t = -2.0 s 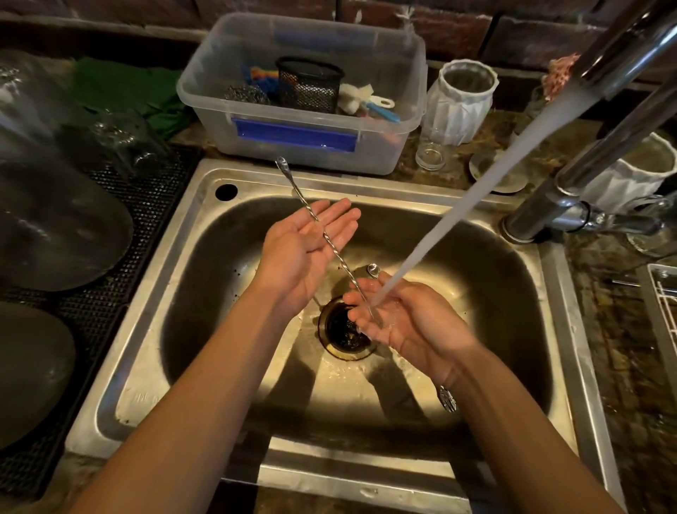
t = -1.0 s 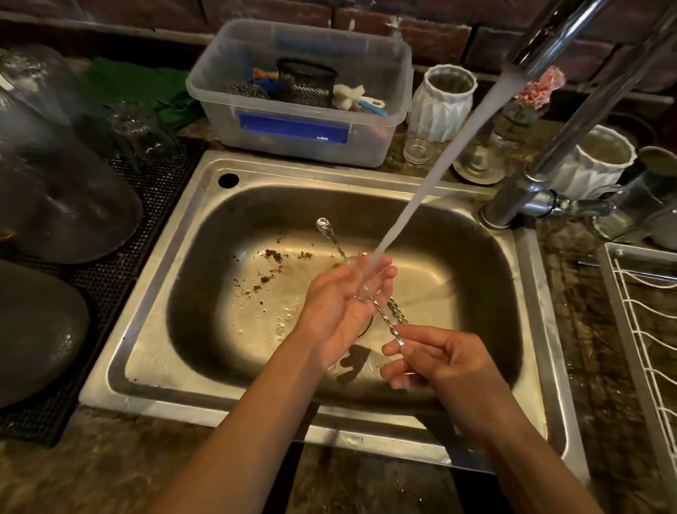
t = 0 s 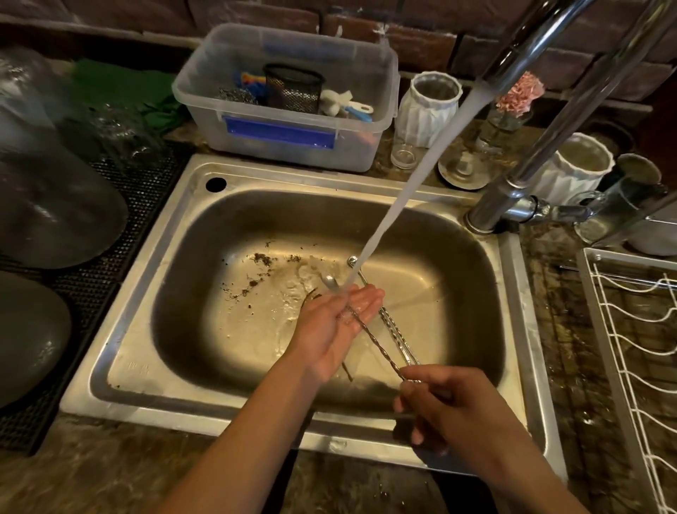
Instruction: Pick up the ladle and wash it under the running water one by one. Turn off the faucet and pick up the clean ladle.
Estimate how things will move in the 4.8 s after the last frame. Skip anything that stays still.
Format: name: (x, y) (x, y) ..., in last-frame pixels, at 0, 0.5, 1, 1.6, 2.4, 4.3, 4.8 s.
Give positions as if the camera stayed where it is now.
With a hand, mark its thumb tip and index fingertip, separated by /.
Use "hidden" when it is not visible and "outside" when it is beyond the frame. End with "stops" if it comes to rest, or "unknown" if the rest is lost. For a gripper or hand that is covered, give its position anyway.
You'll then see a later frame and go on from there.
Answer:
twisted metal bar spoon (ladle): (383, 352) (362, 324) (394, 322) (388, 317) stops
left hand: (352, 295)/(367, 289) (346, 300)/(360, 294) (309, 315)/(323, 318) (347, 401)/(336, 357) (345, 398)/(333, 357) (363, 300)/(366, 304) (366, 294)/(366, 292)
right hand: (403, 387)/(393, 382) (376, 348)/(370, 361) (413, 338)/(403, 349) (459, 318)/(447, 314) (551, 209)/(549, 199) (391, 326)/(389, 329) (392, 314)/(395, 324)

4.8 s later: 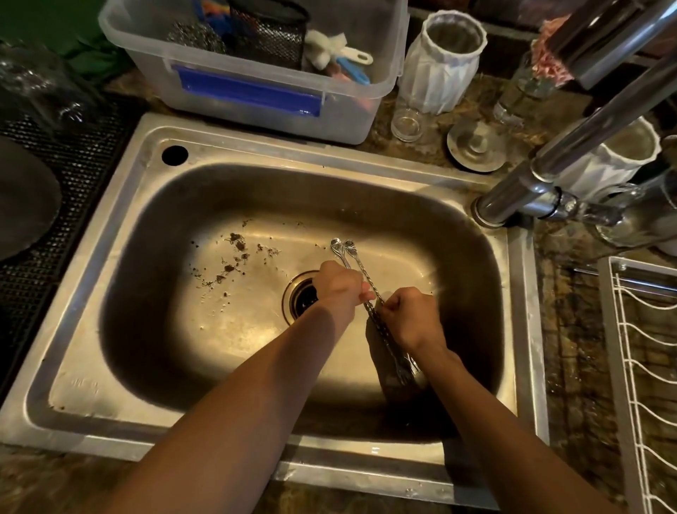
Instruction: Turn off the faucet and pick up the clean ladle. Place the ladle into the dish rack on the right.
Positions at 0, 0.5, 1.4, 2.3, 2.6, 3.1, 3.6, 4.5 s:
twisted metal bar spoon (ladle): (381, 304) (383, 308) (382, 372) hidden hidden hidden hidden hidden
right hand: (382, 307)/(384, 317) (387, 316)/(383, 318) (388, 389)/(384, 383) unknown

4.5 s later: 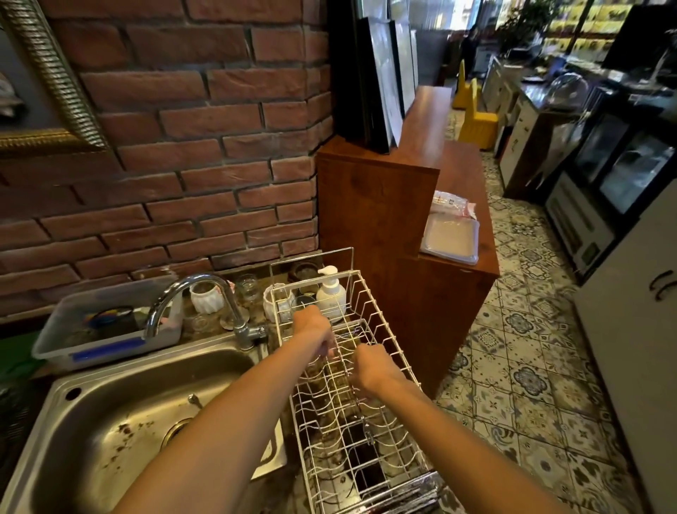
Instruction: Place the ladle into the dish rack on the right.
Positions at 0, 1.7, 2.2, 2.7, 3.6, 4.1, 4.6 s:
twisted metal bar spoon (ladle): (220, 427) (220, 427) (218, 426) (218, 430) (154, 421) (123, 381) (232, 348)
left hand: (331, 342)/(323, 332) (198, 431)/(198, 425) (208, 415)/(212, 427) (211, 418)/(210, 419) (137, 401)/(140, 398) (109, 348)/(107, 346) (219, 323)/(211, 316)
right hand: (355, 374)/(354, 369) (215, 420)/(214, 424) unknown

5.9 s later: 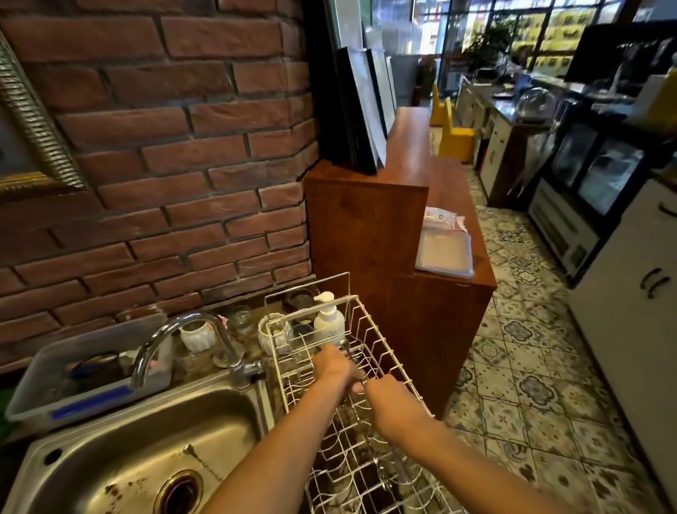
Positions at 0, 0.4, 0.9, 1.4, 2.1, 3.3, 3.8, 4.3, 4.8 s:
twisted metal bar spoon (ladle): (363, 394) (361, 397) (361, 394) (360, 409) stops
twisted metal bar spoon (ladle): (215, 475) (215, 475) (215, 475) (215, 475) (215, 475) (218, 479) (204, 480) (157, 484) (100, 471)
left hand: (363, 372)/(344, 361) (360, 374)/(350, 362) (353, 381)/(347, 369) (270, 352)/(266, 348) (150, 460)/(153, 456) (202, 465)/(203, 473) (194, 468)/(195, 472) (152, 463)/(150, 467) (85, 434)/(86, 429)
right hand: (379, 408)/(363, 392) (381, 417)/(362, 396) (377, 418)/(360, 398) (338, 361)/(343, 367) (189, 442)/(192, 442) (227, 486)/(232, 482) (221, 490)/(221, 490) (170, 498)/(167, 501) (94, 483)/(91, 488)

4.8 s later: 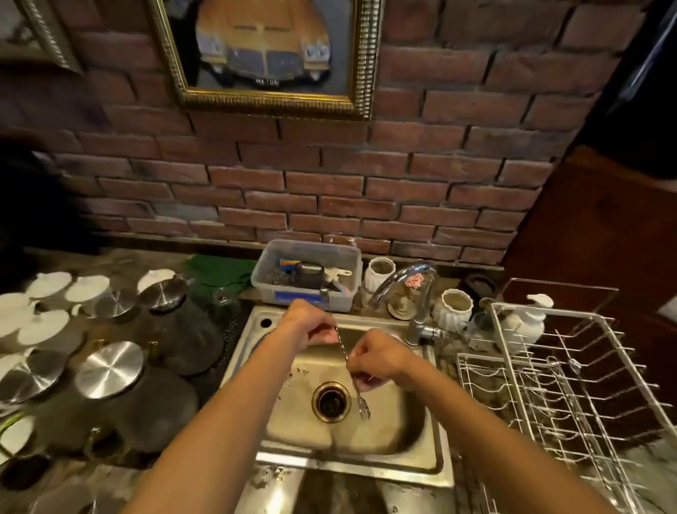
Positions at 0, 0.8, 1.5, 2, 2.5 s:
twisted metal bar spoon (ladle): (348, 362) (533, 377) (592, 415) (577, 428) (573, 441)
left hand: (339, 328)/(333, 323) (516, 326)/(516, 324) (583, 392)/(552, 366) (559, 381)/(554, 370) (557, 388)/(549, 380)
right hand: (350, 371)/(348, 374) (541, 385)/(538, 381) (601, 455)/(601, 449) (605, 463)/(582, 435) (593, 458)/(575, 441)

